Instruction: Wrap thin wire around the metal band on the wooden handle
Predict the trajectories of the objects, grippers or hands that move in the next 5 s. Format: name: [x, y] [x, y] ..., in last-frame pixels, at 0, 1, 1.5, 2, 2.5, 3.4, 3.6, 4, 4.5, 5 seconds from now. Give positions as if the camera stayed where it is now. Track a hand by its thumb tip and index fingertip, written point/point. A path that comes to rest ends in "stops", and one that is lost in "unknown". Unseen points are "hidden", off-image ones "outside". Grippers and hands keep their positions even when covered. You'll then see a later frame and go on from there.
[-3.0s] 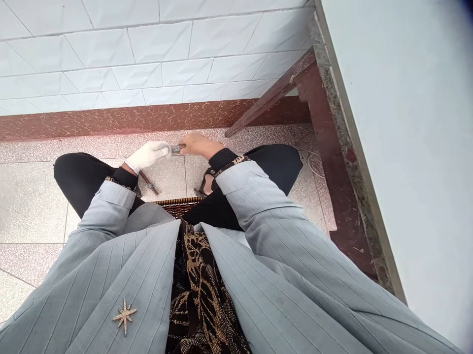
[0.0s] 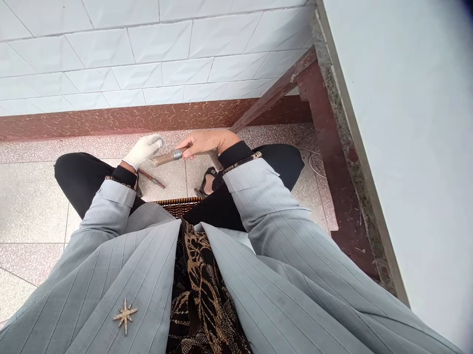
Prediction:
forked wooden handle with metal band: [177, 154] [180, 162] [183, 113] [176, 157] [182, 111] [177, 161] [174, 137] [186, 110] [177, 154] [191, 104]
thin silver wire: [158, 144] [165, 153] [169, 153] [166, 154] [163, 147] [160, 146] [163, 149] [168, 153] stops
left hand: [162, 144]/[161, 148] [167, 154]/[166, 159] [176, 154]/[175, 160] [169, 155]/[167, 160] [170, 146]/[168, 154] [163, 147]/[163, 152] [164, 144]/[163, 150] [174, 154]/[170, 160] [167, 152]/[167, 157] [172, 152]/[171, 159]
right hand: [181, 159]/[176, 158] [184, 165]/[183, 166] [177, 115]/[180, 124] [183, 160]/[180, 161] [177, 116]/[177, 122] [183, 163]/[177, 164] [176, 145]/[170, 143] [182, 114]/[184, 118] [183, 157]/[181, 157] [188, 111]/[189, 116]

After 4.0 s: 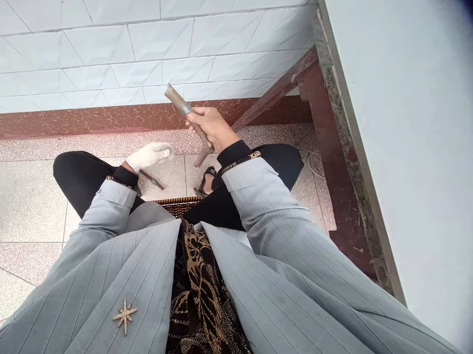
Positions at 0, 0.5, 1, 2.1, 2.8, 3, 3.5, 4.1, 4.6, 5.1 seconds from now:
forked wooden handle with metal band: [186, 109] [177, 153] [191, 103] [178, 154] [178, 148] [178, 162] [192, 101] [178, 151] [186, 111] [181, 131]
thin silver wire: [168, 152] [164, 150] [167, 152] [160, 144] [169, 154] [165, 151] [169, 151] [168, 152] [164, 147] [170, 157]
left hand: [174, 153]/[170, 159] [167, 151]/[167, 157] [172, 151]/[171, 158] [164, 144]/[163, 149] [174, 156]/[170, 161] [169, 152]/[167, 157] [172, 151]/[173, 157] [172, 153]/[171, 159] [168, 147]/[170, 152] [177, 159]/[175, 165]
right hand: [182, 113]/[184, 117] [183, 156]/[181, 156] [189, 110]/[189, 115] [180, 158]/[178, 157] [183, 151]/[183, 152] [183, 165]/[182, 166] [190, 109]/[192, 114] [185, 154]/[183, 154] [182, 120]/[183, 123] [184, 137]/[184, 137]

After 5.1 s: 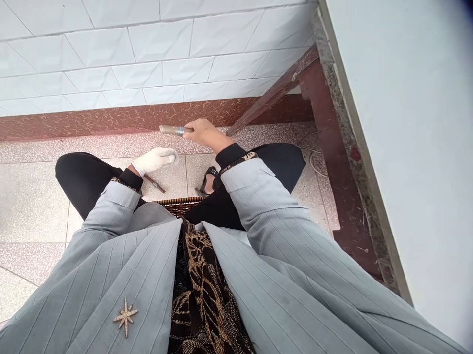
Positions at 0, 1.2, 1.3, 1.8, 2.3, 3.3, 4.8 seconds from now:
forked wooden handle with metal band: [181, 131] [180, 135] [178, 145] [177, 137] [180, 128] [186, 115] [181, 124]
thin silver wire: [171, 157] [170, 156] [169, 156] [161, 146] [170, 155] [170, 153] [171, 157]
left hand: [178, 159]/[175, 165] [173, 158]/[173, 163] [173, 158]/[172, 163] [166, 145]/[166, 150] [175, 157]/[173, 163] [175, 155]/[173, 161] [178, 159]/[174, 164]
right hand: [184, 137]/[184, 137] [183, 141]/[183, 140] [183, 149]/[182, 150] [181, 144]/[176, 142] [182, 134]/[181, 133] [184, 120]/[185, 121] [180, 130]/[182, 130]

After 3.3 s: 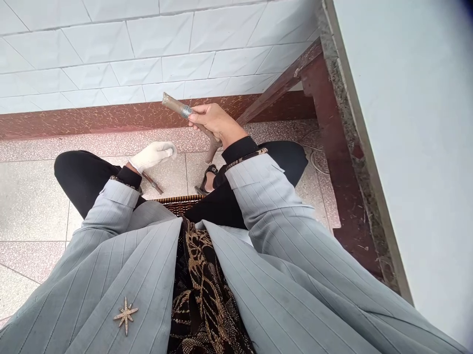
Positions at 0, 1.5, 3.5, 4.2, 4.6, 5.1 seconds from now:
forked wooden handle with metal band: [186, 112] [181, 122] [175, 158] [186, 114] [175, 155] [179, 129]
thin silver wire: [169, 151] [170, 155] [163, 155] [167, 155] [160, 146] [158, 142]
left hand: [175, 153]/[173, 159] [177, 157]/[174, 162] [165, 158]/[162, 162] [173, 159]/[170, 164] [163, 147]/[163, 152] [162, 143]/[163, 147]
right hand: [184, 118]/[185, 119] [179, 128]/[181, 128] [179, 162]/[179, 162] [179, 117]/[183, 125] [179, 159]/[180, 157] [173, 134]/[174, 138]

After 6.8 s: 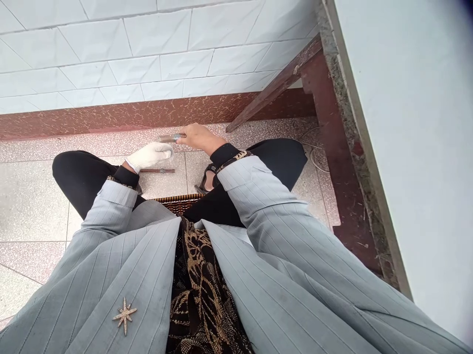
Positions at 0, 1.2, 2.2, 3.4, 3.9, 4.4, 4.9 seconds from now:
forked wooden handle with metal band: [177, 137] [175, 150] [179, 134] [178, 130] [174, 158] [189, 103] [178, 156]
thin silver wire: [168, 153] [165, 152] [166, 150] [168, 153] [161, 148] [167, 151] [159, 142]
left hand: [173, 155]/[169, 160] [168, 154]/[167, 159] [173, 151]/[171, 159] [172, 155]/[170, 161] [165, 148]/[164, 152] [173, 153]/[172, 159] [161, 142]/[162, 148]
right hand: [177, 142]/[180, 140] [180, 153]/[182, 152] [178, 140]/[182, 139] [178, 136]/[181, 135] [178, 164]/[178, 164] [185, 101]/[189, 114] [181, 160]/[181, 160]

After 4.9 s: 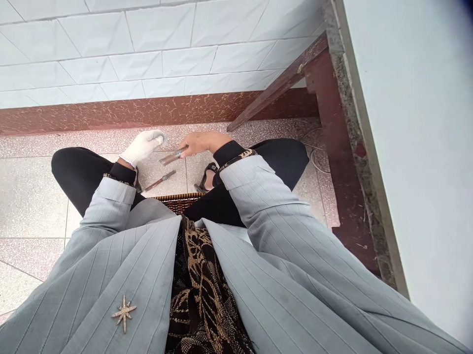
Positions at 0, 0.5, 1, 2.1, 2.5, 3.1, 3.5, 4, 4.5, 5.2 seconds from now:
forked wooden handle with metal band: [179, 154] [182, 109] [177, 138] [179, 122] [177, 158] [183, 111] [175, 154] [175, 126] [177, 138] [186, 106]
thin silver wire: [160, 140] [164, 141] [169, 152] [168, 150] [165, 150] [166, 149] [167, 154] [161, 139] [169, 151] [170, 151]
left hand: [162, 139]/[163, 145] [167, 142]/[167, 148] [171, 153]/[169, 158] [173, 152]/[170, 157] [167, 152]/[166, 156] [170, 152]/[170, 157] [169, 157]/[167, 161] [165, 138]/[165, 144] [172, 153]/[169, 158] [177, 153]/[172, 159]
right hand: [181, 158]/[181, 158] [173, 113]/[181, 123] [178, 144]/[180, 143] [176, 127]/[180, 130] [181, 162]/[182, 161] [177, 112]/[181, 121] [178, 159]/[179, 155] [172, 131]/[178, 136] [179, 144]/[180, 143] [185, 110]/[183, 116]

